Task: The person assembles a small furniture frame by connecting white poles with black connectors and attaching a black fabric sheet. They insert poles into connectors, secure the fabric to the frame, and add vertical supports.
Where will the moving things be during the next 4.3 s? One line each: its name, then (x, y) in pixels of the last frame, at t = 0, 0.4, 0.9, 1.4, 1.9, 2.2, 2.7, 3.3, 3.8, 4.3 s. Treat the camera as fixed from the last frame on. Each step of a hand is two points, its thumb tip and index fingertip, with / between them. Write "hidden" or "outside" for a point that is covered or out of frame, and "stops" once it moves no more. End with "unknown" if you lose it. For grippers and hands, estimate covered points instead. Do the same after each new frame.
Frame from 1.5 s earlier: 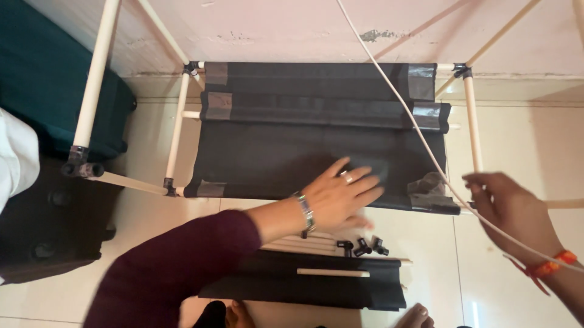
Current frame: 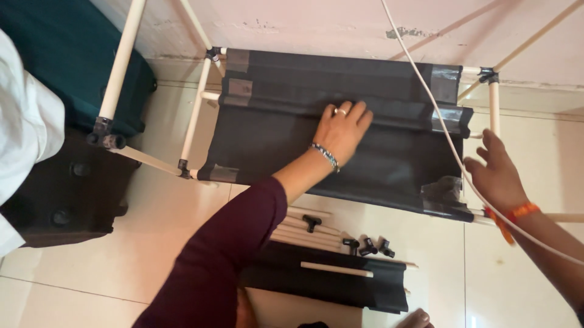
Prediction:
black fabric sheet with white poles in its sleeves: (336, 148) (337, 146) (340, 145) (343, 144) (357, 154) (358, 158) (358, 167) (365, 180) stops
left hand: (356, 132)/(367, 117) (355, 200)/(361, 192) (361, 197)/(367, 191) (374, 188)/(387, 176) (386, 178)/(409, 165) (393, 179)/(418, 166) (394, 182)/(421, 170) (429, 200)/(460, 183) (392, 180)/(422, 165) (397, 187)/(425, 171)
right hand: (468, 162)/(486, 132) (492, 235)/(493, 201) (491, 224)/(486, 211) (500, 240)/(524, 224) (579, 230)/outside outside outside outside outside unknown

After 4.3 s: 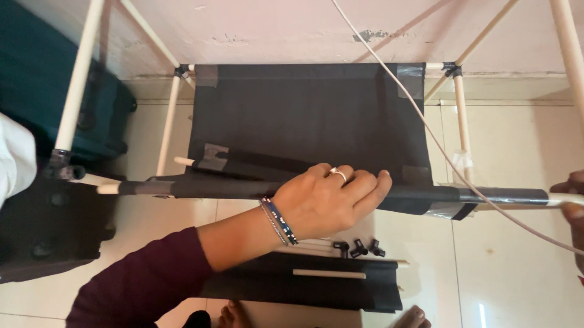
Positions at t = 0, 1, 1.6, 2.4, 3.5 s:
black fabric sheet with white poles in its sleeves: (324, 187) (336, 189) (332, 192) (322, 167) (323, 113)
left hand: (360, 188)/(383, 170) (381, 162)/(373, 159) (395, 184)/(417, 173) (399, 116)/(403, 102) outside/(419, 5)

